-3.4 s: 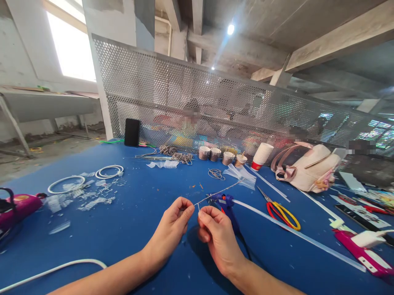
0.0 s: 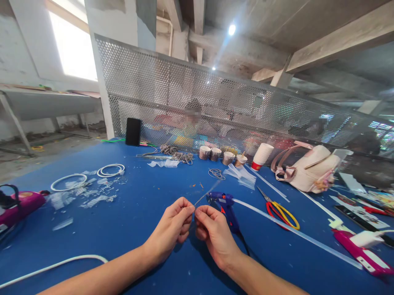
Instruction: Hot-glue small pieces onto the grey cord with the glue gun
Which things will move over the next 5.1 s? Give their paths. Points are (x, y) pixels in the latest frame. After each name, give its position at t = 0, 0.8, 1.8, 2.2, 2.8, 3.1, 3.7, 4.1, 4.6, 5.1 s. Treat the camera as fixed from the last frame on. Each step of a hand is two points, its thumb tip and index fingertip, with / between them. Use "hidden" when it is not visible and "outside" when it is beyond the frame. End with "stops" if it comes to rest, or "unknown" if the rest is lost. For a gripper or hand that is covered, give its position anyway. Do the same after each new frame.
thin grey cord: (206, 194) (205, 196) (203, 193) (204, 193) (205, 193) (202, 189) (211, 203) (210, 202) (194, 186) (196, 183)
left hand: (195, 204)/(189, 215) (193, 206)/(188, 210) (193, 208)/(189, 211) (193, 203)/(187, 211) (194, 199)/(193, 209) (194, 197)/(188, 205) (204, 213)/(199, 218) (205, 214)/(199, 222) (192, 198)/(185, 200) (195, 199)/(186, 199)
right hand: (196, 209)/(197, 217) (194, 210)/(196, 219) (192, 210)/(195, 218) (192, 211)/(195, 219) (191, 211)/(195, 222) (193, 210)/(195, 214) (217, 193)/(212, 197) (217, 194)/(210, 195) (234, 218)/(239, 226) (220, 208)/(215, 205)

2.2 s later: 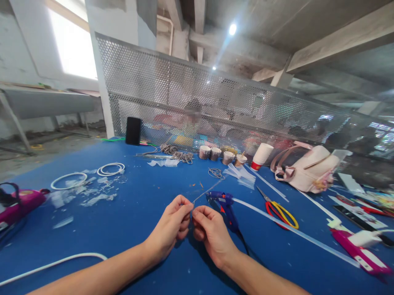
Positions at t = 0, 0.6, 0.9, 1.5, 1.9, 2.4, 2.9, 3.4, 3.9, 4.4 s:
thin grey cord: (204, 193) (205, 192) (202, 189) (211, 202) (210, 201) (194, 185) (196, 182) (193, 183) (187, 185) (194, 185)
blue hot glue gun: (224, 202) (224, 202) (224, 202) (224, 202) (224, 202) (224, 202) (226, 199) (230, 192) (229, 191) (235, 193)
left hand: (193, 202)/(187, 210) (194, 198)/(193, 208) (194, 196)/(189, 204) (204, 212)/(199, 217) (205, 213)/(199, 221) (192, 197)/(185, 199) (195, 198)/(186, 198) (192, 197)/(188, 195) (184, 188)/(185, 191) (193, 197)/(189, 196)
right hand: (192, 210)/(195, 218) (191, 210)/(195, 221) (193, 209)/(195, 213) (217, 193)/(212, 196) (217, 193)/(210, 195) (233, 217)/(239, 225) (219, 208)/(215, 204) (222, 200)/(218, 202) (221, 197)/(218, 196) (225, 200)/(226, 202)

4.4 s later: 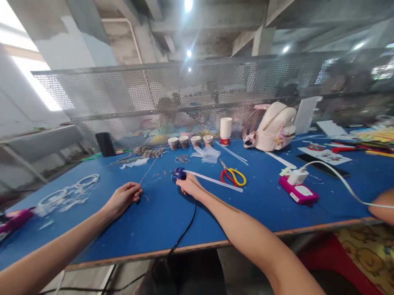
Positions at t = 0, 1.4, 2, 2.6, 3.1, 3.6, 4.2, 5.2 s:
thin grey cord: (144, 177) (162, 172) (163, 172) (162, 172) (166, 174) (160, 169) (159, 171) (165, 175)
blue hot glue gun: (179, 174) (169, 181) (170, 181) (169, 182) (184, 165) (184, 170) (183, 174) (183, 174)
left hand: (145, 187)/(140, 187) (160, 183)/(156, 186) (161, 184)/(156, 187) (160, 185)/(156, 184) (163, 185)/(159, 186) (158, 182)/(155, 185) (157, 184)/(155, 187) (160, 186)/(159, 188)
right hand: (177, 182)/(177, 183) (172, 190)/(177, 195) (172, 190)/(179, 196) (171, 190)/(178, 197) (182, 170)/(185, 174) unknown

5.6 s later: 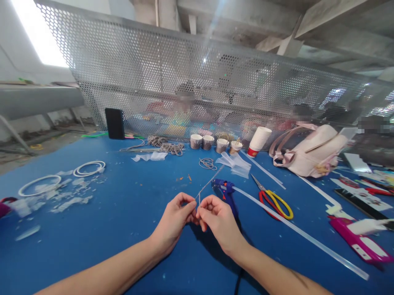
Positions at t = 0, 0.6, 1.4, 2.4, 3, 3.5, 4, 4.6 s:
thin grey cord: (203, 188) (201, 184) (197, 181) (195, 173) (196, 173) (199, 179) (197, 183) (200, 185)
left hand: (200, 200)/(195, 204) (198, 200)/(192, 205) (195, 195)/(190, 201) (196, 193)/(188, 197) (195, 191)/(189, 198) (196, 193)/(190, 201) stops
right hand: (200, 211)/(202, 211) (197, 211)/(199, 215) (198, 210)/(199, 214) (201, 227)/(199, 217) (228, 203)/(230, 194) (223, 200)/(221, 194) (220, 204)/(223, 217) (218, 204)/(225, 220)

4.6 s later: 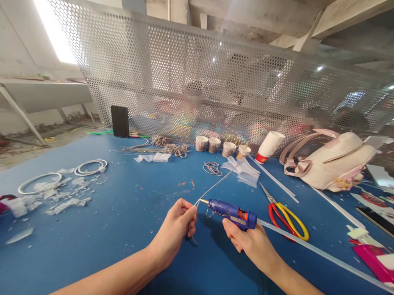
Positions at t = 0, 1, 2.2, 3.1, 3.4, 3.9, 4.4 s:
blue hot glue gun: (234, 214) (236, 216) (233, 220) (235, 213) (233, 215) (233, 217) (234, 199)
right hand: (223, 218)/(230, 237) (224, 222)/(225, 233) (223, 226)/(228, 240) (224, 216)/(231, 237) (223, 220)/(232, 240) (224, 221)/(233, 242) (226, 201)/(227, 202)

